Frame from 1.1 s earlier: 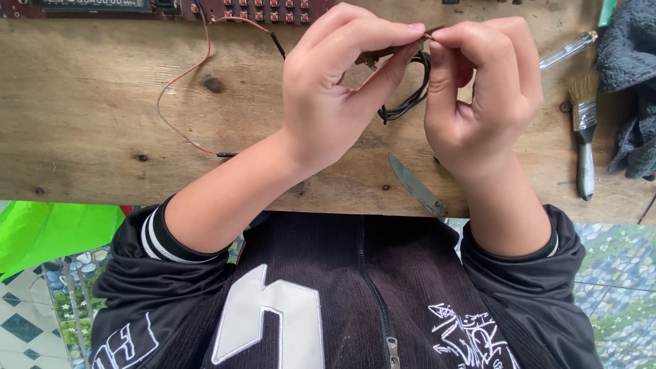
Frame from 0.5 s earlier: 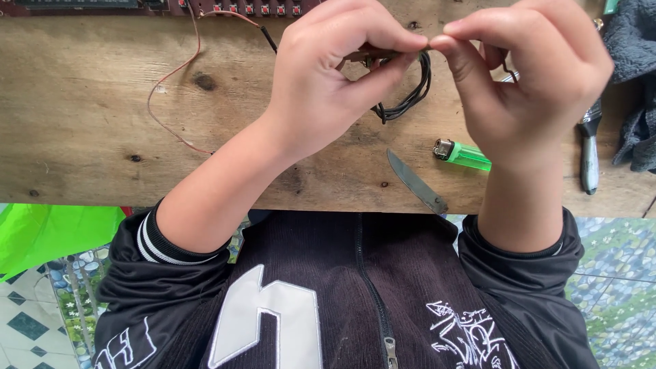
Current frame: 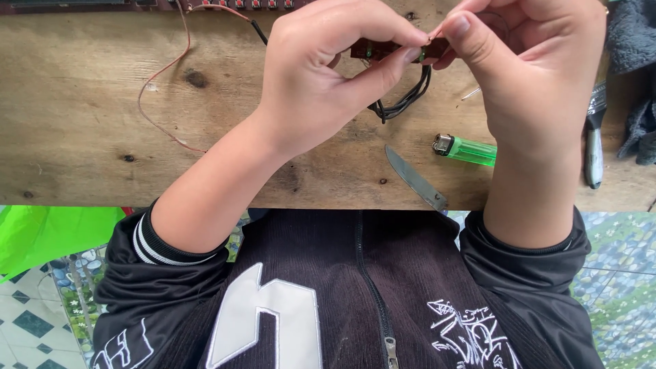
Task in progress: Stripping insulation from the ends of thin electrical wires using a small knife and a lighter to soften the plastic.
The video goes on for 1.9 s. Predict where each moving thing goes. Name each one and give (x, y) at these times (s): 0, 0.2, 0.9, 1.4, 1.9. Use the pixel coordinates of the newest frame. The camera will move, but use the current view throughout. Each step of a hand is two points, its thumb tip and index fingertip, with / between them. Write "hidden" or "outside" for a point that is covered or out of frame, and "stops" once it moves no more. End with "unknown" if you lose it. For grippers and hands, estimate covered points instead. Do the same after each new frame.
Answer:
small brown circuit board: (396, 49) (397, 48) (424, 56) (408, 57) (411, 51)
right hand: (445, 17)/(446, 31) (443, 13)/(449, 29) (434, 9)/(441, 29) (443, 11)/(449, 27) (445, 10)/(447, 24)

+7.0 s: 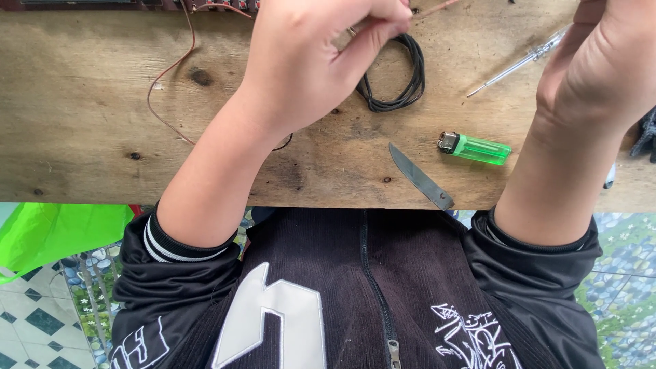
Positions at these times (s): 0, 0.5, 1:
thin pinkish wire: (437, 8) (422, 12) (407, 15)

